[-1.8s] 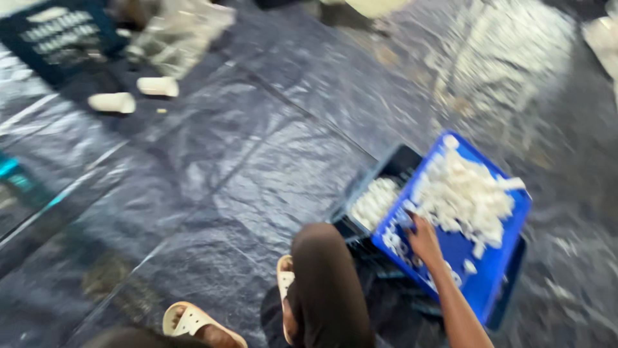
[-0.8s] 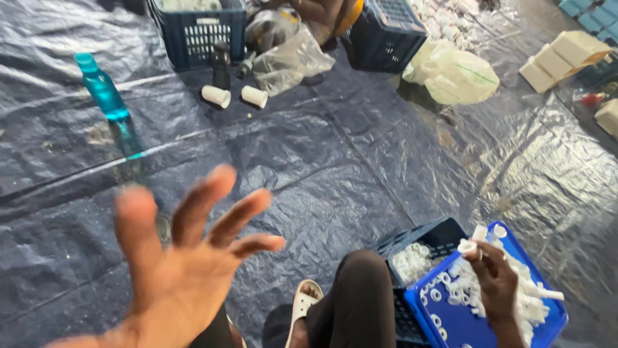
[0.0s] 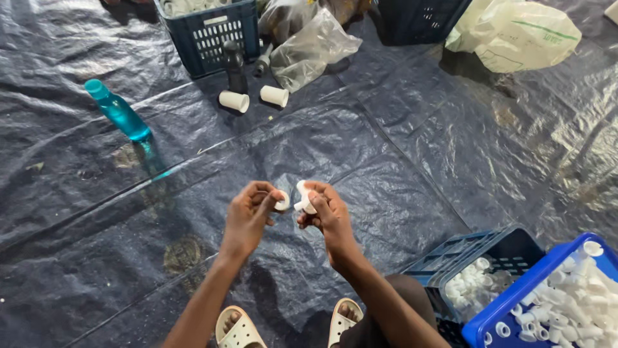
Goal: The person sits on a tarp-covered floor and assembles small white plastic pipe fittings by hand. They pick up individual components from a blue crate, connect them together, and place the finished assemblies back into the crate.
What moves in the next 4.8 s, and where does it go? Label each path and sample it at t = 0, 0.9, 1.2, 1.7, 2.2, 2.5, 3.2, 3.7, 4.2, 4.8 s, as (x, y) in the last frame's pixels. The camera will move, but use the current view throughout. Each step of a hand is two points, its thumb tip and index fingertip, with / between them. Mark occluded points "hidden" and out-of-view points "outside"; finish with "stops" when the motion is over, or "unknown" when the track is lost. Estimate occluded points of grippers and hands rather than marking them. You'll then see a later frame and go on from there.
white plastic pipe fitting: (304, 198) (304, 200) (307, 202) (320, 210) (315, 200) (304, 195) (313, 201) (306, 205) (308, 203) (311, 201)
white plastic ring cap: (282, 201) (291, 190) hidden hidden hidden hidden (298, 193) stops
left hand: (278, 197)/(277, 197) (294, 184)/(292, 184) (299, 187)/(299, 177) (304, 197)/(307, 185) (304, 188)/(305, 177) (293, 192)/(299, 181) (296, 186)/(299, 181) (285, 183)/(290, 179) (290, 183)/(292, 174) (288, 189)/(292, 186)
right hand: (312, 198)/(304, 189) (298, 203)/(298, 187) (299, 204)/(303, 188) (310, 201)/(307, 205) (309, 199)/(313, 187) (297, 202)/(300, 188) (303, 200)/(302, 190) (298, 209)/(300, 188) (298, 205)/(302, 199) (304, 198)/(299, 205)

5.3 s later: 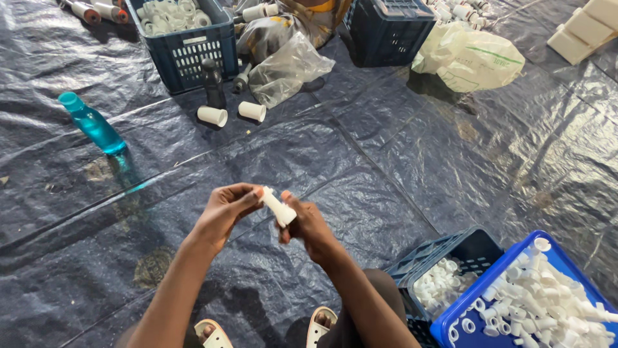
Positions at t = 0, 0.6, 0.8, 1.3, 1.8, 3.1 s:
white plastic pipe fitting: (280, 209) (270, 195) (284, 205) (280, 200) (274, 201) (268, 192)
white plastic ring cap: (266, 193) (255, 184) (266, 194) (262, 190) (260, 189) (253, 183)
left hand: (256, 192)/(261, 192) (251, 184)/(256, 182) (258, 193)/(262, 191) (253, 187)/(257, 187) (253, 188)/(256, 186) (252, 182)/(253, 174)
right hand: (285, 196)/(276, 211) (286, 202)/(279, 208) (288, 189)/(279, 225) (293, 188)/(272, 219) (287, 193)/(274, 210) (272, 207)/(277, 189)

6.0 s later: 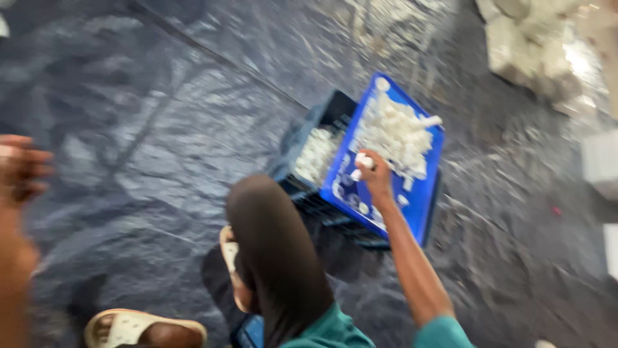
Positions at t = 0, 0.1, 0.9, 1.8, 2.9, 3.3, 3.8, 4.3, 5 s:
white plastic pipe fitting: (363, 164) (354, 151) (87, 132) (70, 151) (60, 155) (69, 160) (97, 169) (90, 162) (89, 178)
white plastic ring cap: hidden hidden (32, 172) (32, 168) (22, 171) (24, 170) (46, 174) (56, 174) (54, 179)
right hand: (350, 163)/(353, 149) (346, 152)/(347, 136) (82, 147)/(73, 109) (88, 163)/(66, 127) (76, 170)/(60, 132) (88, 158)/(81, 144) (110, 128)/(127, 180) (89, 142)/(87, 186) (79, 193)/(78, 167)

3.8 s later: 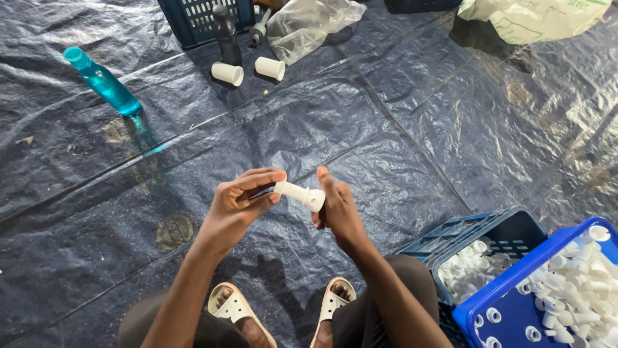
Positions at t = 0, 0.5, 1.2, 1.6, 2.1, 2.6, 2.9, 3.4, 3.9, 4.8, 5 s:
white plastic pipe fitting: (304, 195) (302, 189) (296, 199) (291, 202) (300, 204) (301, 196) (301, 198) (287, 178) (295, 176) (300, 181) (294, 187)
white plastic ring cap: (280, 187) (282, 187) (279, 189) (274, 194) (282, 193) (282, 188) (282, 193) (260, 175) (268, 175) (275, 174) (269, 182)
left hand: (279, 200)/(284, 178) (278, 186)/(284, 177) (277, 179)/(285, 186) (277, 179)/(271, 204) (278, 187)/(284, 182) (281, 186)/(282, 185) (283, 183)/(285, 194) (250, 169)/(264, 176) (265, 175)/(268, 167) (270, 188)/(271, 168) (266, 187)/(267, 172)
right hand: (325, 171)/(313, 210) (310, 176)/(291, 202) (287, 207)/(295, 189) (285, 210)/(292, 193) (286, 210)/(292, 200) (289, 202)/(289, 182) (307, 185)/(304, 175) (380, 158)/(314, 147) (310, 186)/(310, 161) (311, 195)/(314, 171) (309, 191)/(303, 185)

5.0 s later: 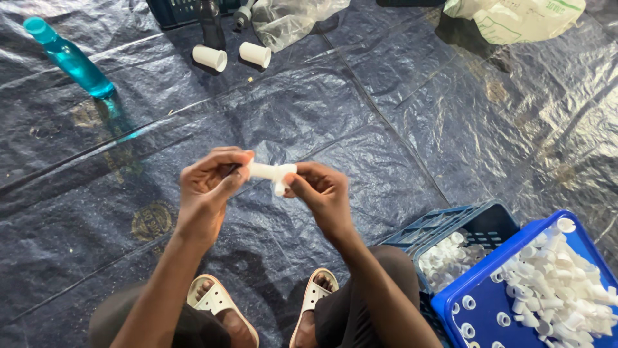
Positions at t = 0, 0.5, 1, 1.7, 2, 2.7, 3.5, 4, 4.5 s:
white plastic pipe fitting: (274, 174) (263, 179) (266, 172) (253, 163) (255, 183) (265, 184) (240, 212) (238, 199) (238, 200)
white plastic ring cap: (248, 168) (244, 165) (243, 163) (231, 154) (242, 162) (247, 171) hidden hidden hidden
left hand: (245, 173)/(246, 158) (214, 152)/(210, 140) (240, 163)/(235, 148) (227, 154)/(225, 145) (233, 158)/(239, 153) (244, 165)/(256, 156) (232, 162)/(245, 148) (216, 156)/(228, 148) (216, 155)/(226, 147)
right hand: (290, 179)/(284, 173) (276, 189)/(262, 172) (281, 175)/(271, 162) (271, 190)/(279, 159) (263, 199)/(255, 194) (266, 196)/(267, 191) (242, 225)/(244, 212) (243, 215)/(249, 183) (243, 221)/(251, 191)

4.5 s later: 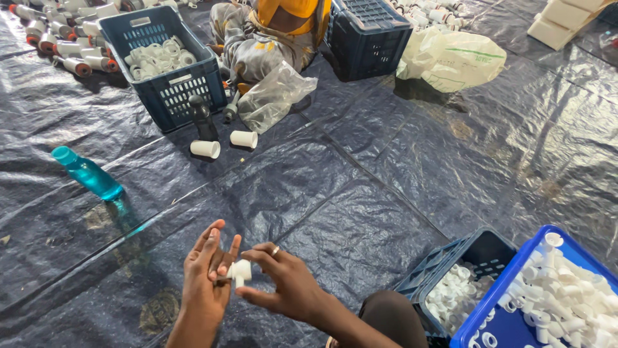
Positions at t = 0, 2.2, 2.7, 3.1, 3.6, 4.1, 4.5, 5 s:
white plastic pipe fitting: (239, 272) outside (511, 302) hidden hidden hidden hidden hidden
white plastic ring cap: hidden outside (493, 296) hidden hidden hidden hidden hidden
right hand: (245, 290)/(250, 261) outside (500, 301)/(527, 331) (508, 297)/(521, 281) (492, 326)/(495, 302) (526, 329)/(528, 314) (521, 335)/(513, 315) (394, 287)/(397, 269)

